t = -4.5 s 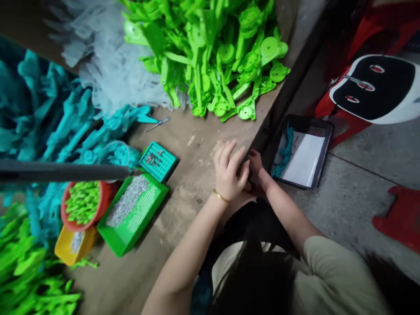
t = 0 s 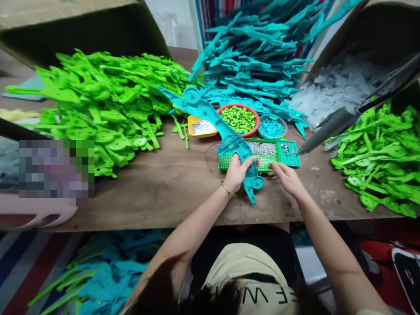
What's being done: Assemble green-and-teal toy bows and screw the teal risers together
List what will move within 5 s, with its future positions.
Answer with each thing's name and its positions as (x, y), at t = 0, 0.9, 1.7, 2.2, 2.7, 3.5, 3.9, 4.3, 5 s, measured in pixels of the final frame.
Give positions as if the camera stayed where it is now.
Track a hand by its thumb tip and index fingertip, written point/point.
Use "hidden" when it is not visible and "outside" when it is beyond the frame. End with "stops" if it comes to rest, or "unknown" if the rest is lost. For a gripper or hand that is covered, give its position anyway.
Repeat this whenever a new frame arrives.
teal toy bow half: (235, 145) (242, 145) (243, 146) (243, 144) (243, 145) (243, 146) (246, 145) (175, 150) (239, 171)
thin red-and-blue wire harness: (220, 147) (226, 145) (226, 148) (226, 145) (226, 146) (226, 147) (229, 147) (163, 158) (218, 176)
right hand: (271, 164)/(267, 167) (291, 155)/(289, 153) (255, 167)/(252, 166) (287, 151)/(286, 151) (268, 159)/(264, 153) (255, 171)/(252, 168) (252, 167)/(263, 164) (219, 190)/(221, 177) (277, 193)/(273, 188)

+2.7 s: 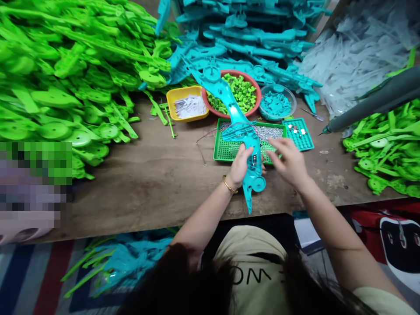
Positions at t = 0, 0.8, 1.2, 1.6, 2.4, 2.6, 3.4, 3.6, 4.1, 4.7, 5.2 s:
teal toy bow half: (240, 130) (240, 132) (243, 133) (132, 169) (239, 176) (239, 243) (233, 215) (222, 234) (232, 197) (232, 205) (232, 205)
thin red-and-blue wire harness: (221, 134) (221, 135) (225, 134) (131, 168) (213, 177) (238, 200) (225, 193) (219, 199) (243, 181) (242, 173) (243, 173)
right hand: (273, 149)/(268, 140) (258, 165)/(254, 162) (254, 161)/(267, 155) (216, 198)/(217, 179) (287, 196)/(280, 186) (284, 218)/(275, 213) (276, 205)/(268, 200) (269, 214)/(261, 208) (271, 191)/(267, 187) (245, 180)/(240, 171) (268, 164)/(266, 153)

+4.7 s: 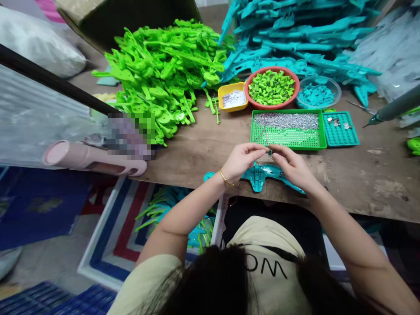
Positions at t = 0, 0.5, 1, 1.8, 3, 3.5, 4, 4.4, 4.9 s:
teal toy bow half: (257, 175) (257, 175) (257, 175) (257, 175) (260, 166) (259, 171) (272, 170) stops
thin red-and-blue wire harness: (269, 151) (270, 153) (264, 150) (279, 153) (307, 157) (311, 159) (311, 159) (327, 164) (324, 169)
left hand: (271, 151)/(269, 151) (224, 164)/(224, 162) (187, 151)/(193, 148) (236, 166)/(238, 148) (269, 175)/(270, 165) (269, 182)/(264, 166) (282, 189)/(275, 167) (277, 191)/(269, 169) (277, 191)/(269, 171)
right hand: (271, 156)/(267, 149) (295, 144)/(295, 136) (296, 150)/(293, 144) (306, 155)/(317, 140) unknown

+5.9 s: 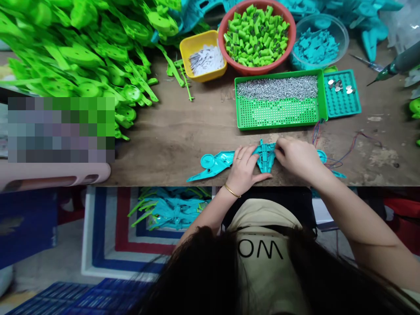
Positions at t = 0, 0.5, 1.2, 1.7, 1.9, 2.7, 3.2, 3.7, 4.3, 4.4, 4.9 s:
teal toy bow half: (265, 157) (263, 159) (272, 161) (270, 163) (269, 161) (262, 161) (262, 163) (263, 162) (260, 163) stops
thin red-and-blue wire harness: (325, 149) (319, 146) (322, 155) (321, 157) (321, 158) (315, 156) (313, 157) (312, 156) (309, 155) stops
left hand: (272, 176)/(261, 157) (257, 176)/(251, 170) (272, 169)/(266, 165) (276, 175)/(271, 168) (276, 176)/(268, 165) (268, 172)/(258, 161) (260, 173)/(255, 164) (252, 160)/(252, 162) (236, 157)/(236, 160) stops
right hand: (277, 148)/(278, 149) (274, 153)/(275, 154) (285, 159)/(287, 163) (282, 161)/(282, 164) (276, 169)/(275, 171) (271, 167)/(269, 166) (270, 164)/(265, 158) (271, 164)/(266, 158) (270, 173)/(265, 167) stops

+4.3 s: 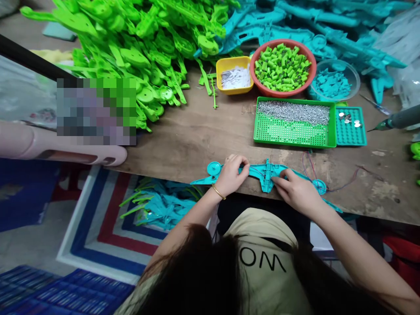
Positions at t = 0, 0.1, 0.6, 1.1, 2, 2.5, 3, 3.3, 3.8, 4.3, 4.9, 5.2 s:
teal toy bow half: (266, 175) (266, 175) (266, 175) (266, 175) (272, 178) (274, 176) (296, 177) (298, 176) (305, 178) stops
thin red-and-blue wire harness: (316, 175) (316, 174) (317, 175) (315, 175) (242, 170) (251, 160) (265, 156) (271, 166) (284, 166) stops
left hand: (247, 165)/(248, 167) (247, 164)/(247, 168) (246, 164)/(246, 167) (245, 162)/(245, 164) (150, 155)/(146, 158) (203, 157)/(201, 158) (223, 155)/(220, 156) (222, 176)/(218, 166) (185, 138)/(186, 133) (115, 78)/(110, 64) outside/(57, 8) (133, 43)/(129, 42)
right hand: (276, 185)/(272, 180) (276, 186)/(272, 181) (278, 186)/(272, 179) (282, 185)/(273, 178) (304, 180)/(312, 158) (342, 145)/(346, 137) unknown

